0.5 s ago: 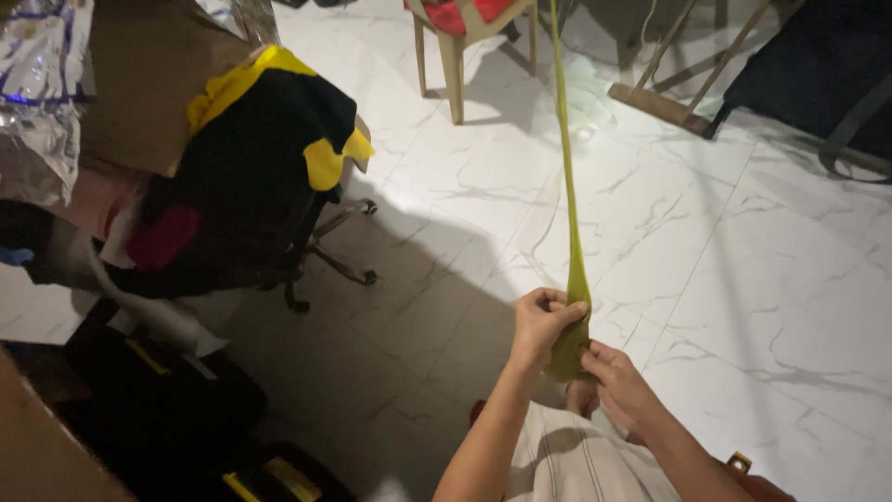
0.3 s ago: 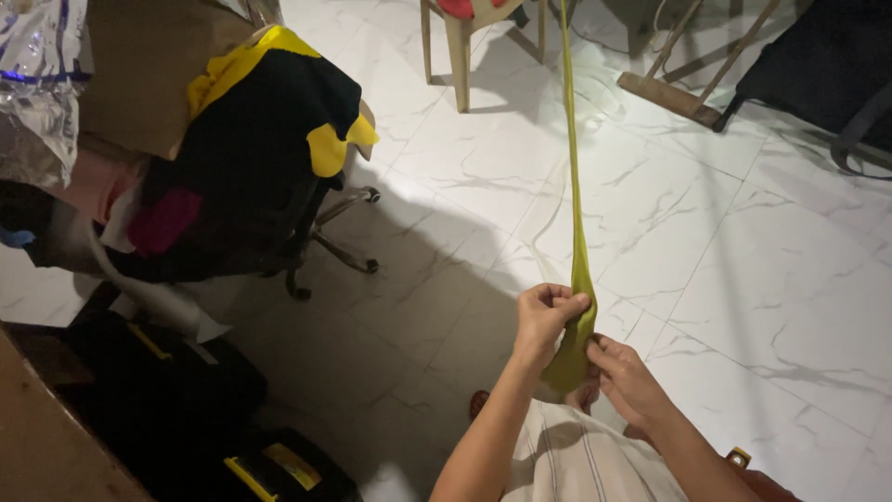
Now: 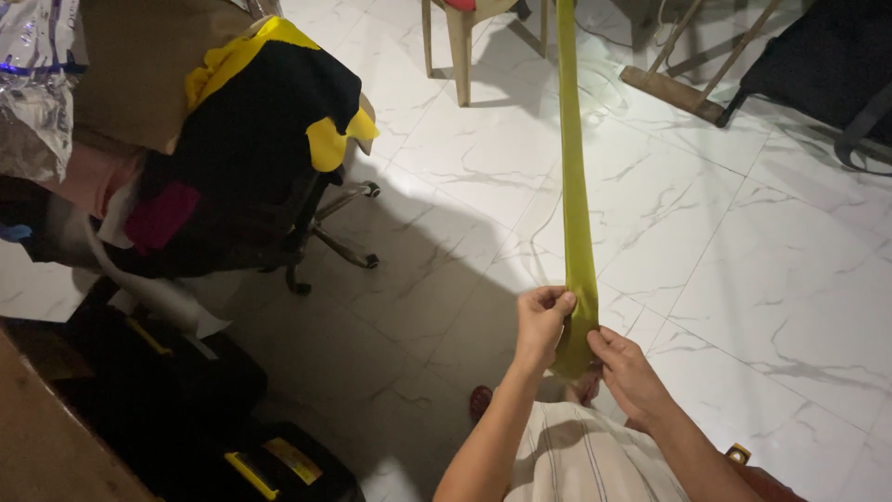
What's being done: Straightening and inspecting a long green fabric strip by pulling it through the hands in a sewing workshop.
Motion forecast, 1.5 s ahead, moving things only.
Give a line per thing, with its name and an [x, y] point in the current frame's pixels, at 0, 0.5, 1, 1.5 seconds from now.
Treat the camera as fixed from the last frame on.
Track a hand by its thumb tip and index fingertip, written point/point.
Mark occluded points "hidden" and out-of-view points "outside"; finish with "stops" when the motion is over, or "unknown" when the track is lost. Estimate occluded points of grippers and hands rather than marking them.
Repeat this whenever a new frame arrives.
long green fabric strip: [577, 223] [577, 227] [571, 219] [581, 197]
left hand: [573, 294]/[578, 295] [578, 303]/[573, 310] [582, 319]/[570, 316] [590, 327]/[571, 333]
right hand: [591, 332]/[574, 338] [588, 329]/[582, 345] [584, 329]/[573, 329] [596, 357]/[597, 361]

